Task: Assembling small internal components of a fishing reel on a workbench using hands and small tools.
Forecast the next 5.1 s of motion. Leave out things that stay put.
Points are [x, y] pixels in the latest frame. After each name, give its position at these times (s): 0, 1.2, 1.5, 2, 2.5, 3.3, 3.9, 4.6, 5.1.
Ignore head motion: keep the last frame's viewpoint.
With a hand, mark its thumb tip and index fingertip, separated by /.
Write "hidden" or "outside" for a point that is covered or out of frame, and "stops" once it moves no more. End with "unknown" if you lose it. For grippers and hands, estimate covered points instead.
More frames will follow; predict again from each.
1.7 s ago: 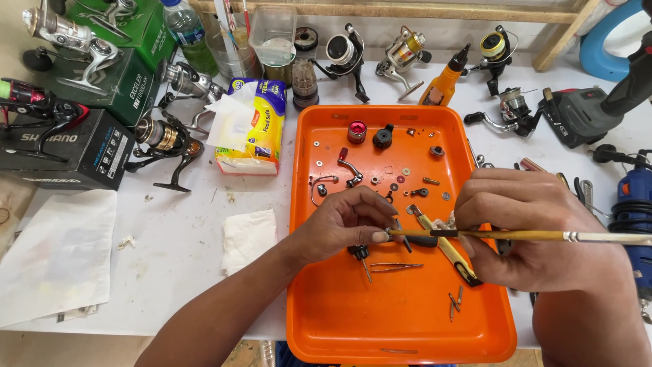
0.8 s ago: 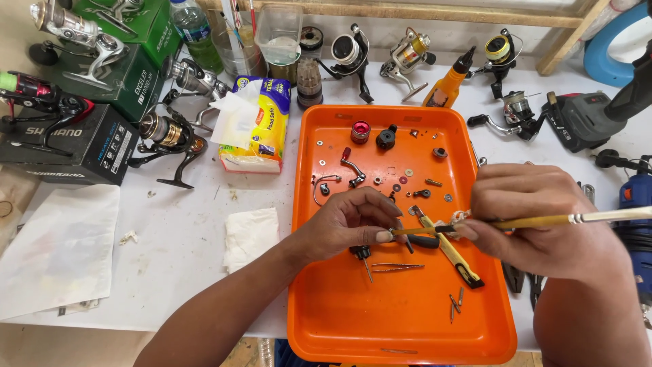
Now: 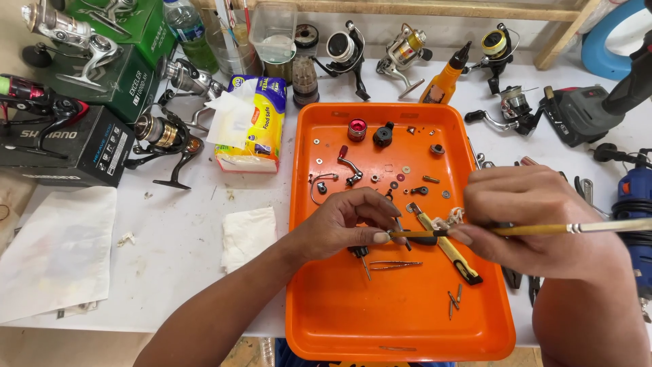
long wooden-handled paintbrush: [530, 230] [516, 200] [517, 200] [522, 215] [518, 202] [524, 201] [519, 189] [510, 189] [505, 180]
left hand: [386, 237]/[395, 217] [386, 241]/[397, 224] [385, 241]/[397, 224] [385, 240]/[397, 225] [385, 241]/[397, 226] [384, 240]/[397, 222] [381, 231]/[383, 221] [380, 230]/[393, 205] [379, 229]/[392, 201]
right hand: [454, 225]/[501, 229] [456, 217]/[460, 216] [458, 219]/[458, 215] [466, 227]/[458, 227] [453, 226]/[467, 222] [460, 217]/[473, 226] [456, 207]/[470, 210] [452, 210]/[461, 208] [452, 207]/[452, 199]

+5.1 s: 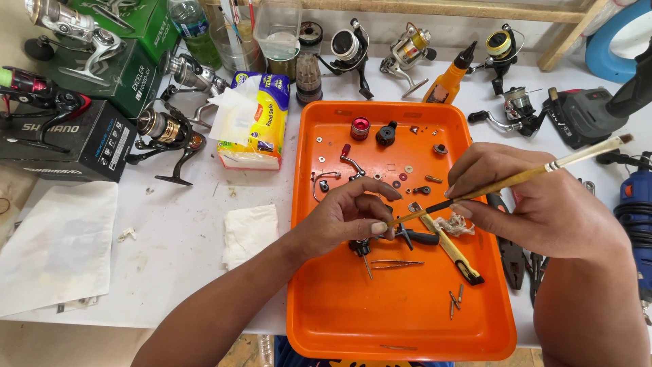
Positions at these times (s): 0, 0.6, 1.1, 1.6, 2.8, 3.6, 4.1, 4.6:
long wooden-handled paintbrush: [511, 180] [524, 195] [513, 180] [518, 188] [543, 157] [558, 163] [554, 160] [553, 161]
small metal ball bearing: [391, 224] [391, 226] [389, 224] [390, 226] [386, 222] [387, 212] [389, 209] [392, 209]
left hand: [382, 228]/[396, 200] [384, 228]/[396, 200] [383, 227]/[395, 201] [384, 228]/[397, 201] [380, 226]/[394, 199] [387, 218]/[386, 197] stops
right hand: [457, 206]/[457, 199] [465, 215]/[482, 218] [454, 193]/[463, 202] [465, 206]/[471, 206] [621, 112]/[611, 127] [608, 137]/[577, 149] [581, 145]/[552, 157] [586, 143]/[556, 155]

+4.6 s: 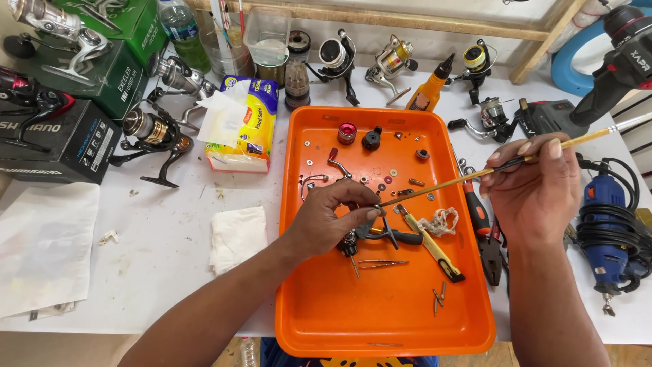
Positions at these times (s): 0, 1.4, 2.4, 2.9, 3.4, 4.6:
long wooden-handled paintbrush: [524, 160] [433, 173] [392, 200] [389, 205] [377, 190] [382, 215]
small metal ball bearing: [378, 207] [365, 192] [377, 202] [379, 206] [369, 191] hidden
left hand: [376, 213]/[377, 203] [363, 192]/[366, 180] [380, 203]/[372, 194] [381, 207]/[371, 201] [353, 194]/[352, 191] [350, 208]/[371, 205]
right hand: [551, 144]/[526, 155] [441, 172]/[430, 171] [407, 200]/[399, 194] [401, 200]/[401, 206] [398, 209]/[396, 229] [388, 216]/[406, 230]

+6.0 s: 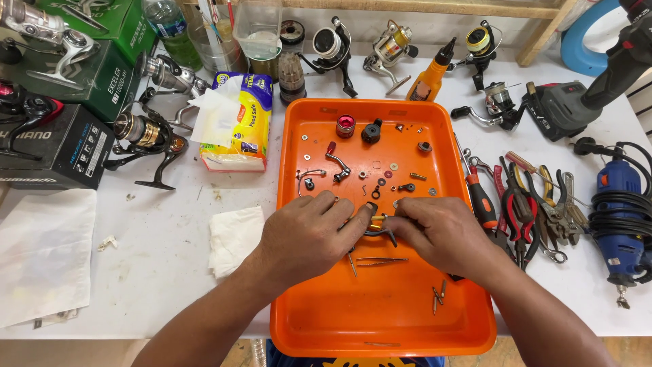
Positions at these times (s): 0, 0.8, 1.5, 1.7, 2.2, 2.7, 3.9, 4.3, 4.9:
left hand: [347, 211]/[365, 210] [353, 216]/[383, 215] [346, 219]/[382, 217] [343, 219]/[382, 216] [341, 218]/[382, 214] [343, 219]/[380, 217] [341, 214]/[380, 213] stops
right hand: [385, 221]/[406, 229] [382, 232]/[402, 226] [390, 225]/[406, 229] [391, 221]/[404, 230] [387, 225]/[402, 229] [387, 232]/[401, 229] [387, 216]/[407, 228] [382, 233]/[405, 226] [379, 237]/[402, 223]

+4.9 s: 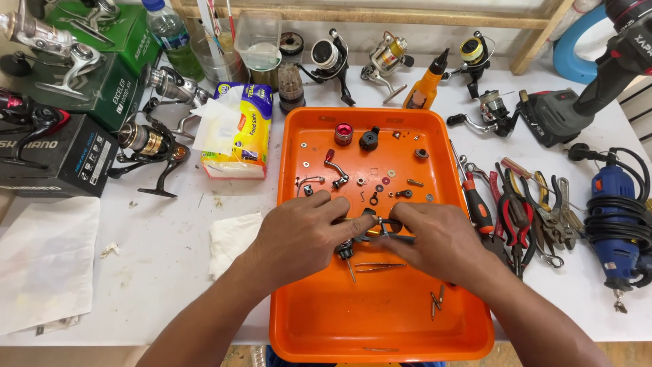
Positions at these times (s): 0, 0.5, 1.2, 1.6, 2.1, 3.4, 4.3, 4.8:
long wooden-handled paintbrush: [380, 221] [379, 219] [381, 219] [383, 220] [381, 217] [377, 220] [525, 128] [486, 146]
small metal ball bearing: [380, 221] [379, 219] [380, 218] [381, 219] [380, 217] hidden [334, 189] [339, 197]
left hand: [337, 218]/[371, 217] [337, 219]/[372, 217] [334, 219]/[376, 213] [335, 219]/[377, 214] [336, 219]/[375, 215] [367, 226]/[371, 214] [335, 196]/[341, 184] [337, 201]/[341, 184]
right hand: [376, 242]/[398, 229] [384, 222]/[403, 231] [381, 231]/[404, 227] [375, 240]/[400, 228] [380, 241]/[401, 225] [379, 225]/[385, 223] [518, 139]/[493, 144] [470, 155]/[479, 170]

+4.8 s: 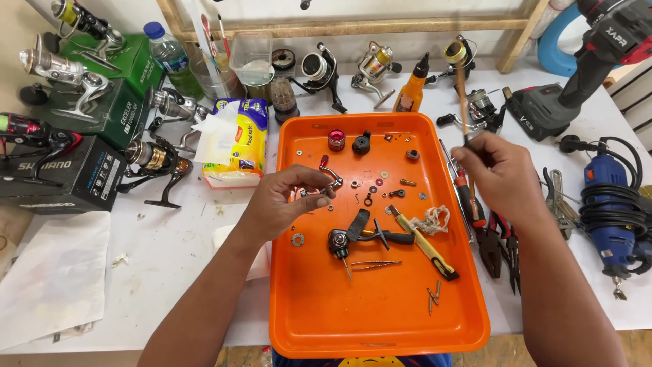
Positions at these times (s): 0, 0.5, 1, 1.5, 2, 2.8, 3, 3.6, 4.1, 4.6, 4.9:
long wooden-handled paintbrush: [467, 141] [434, 133] [423, 151] [409, 137] [414, 140] stops
small metal ball bearing: [328, 196] [318, 189] [311, 200] [315, 199] [318, 207] [323, 218] [323, 218] hidden hidden hidden hidden
small crumpled stained rag: [431, 221] [431, 221] [431, 221] [431, 221] [431, 221] [431, 221] [424, 222] [337, 197] [330, 194] [336, 204] [318, 191]
small black ring with tab: [368, 200] [368, 200] [368, 200] [368, 200] [368, 200] [368, 200] [368, 200] [368, 200] [367, 200] [401, 197] [423, 195]
left hand: [327, 200]/[331, 185] [324, 199]/[323, 183] [311, 199]/[323, 191] [314, 195]/[329, 194] [329, 202]/[329, 193] [327, 197]/[323, 189] [331, 194]/[331, 187] [331, 188]/[334, 190] [327, 187]/[324, 189] [334, 194]/[337, 185] [329, 184]/[335, 182]
right hand: [453, 150]/[464, 165] [434, 138]/[444, 136] [419, 164]/[432, 161] [401, 150]/[417, 143] [393, 181]/[401, 180] [435, 227]/[429, 208] [438, 227]/[435, 222] [376, 192]/[371, 178] [377, 206]/[369, 193] [387, 186]/[382, 177] [432, 192]/[428, 183]

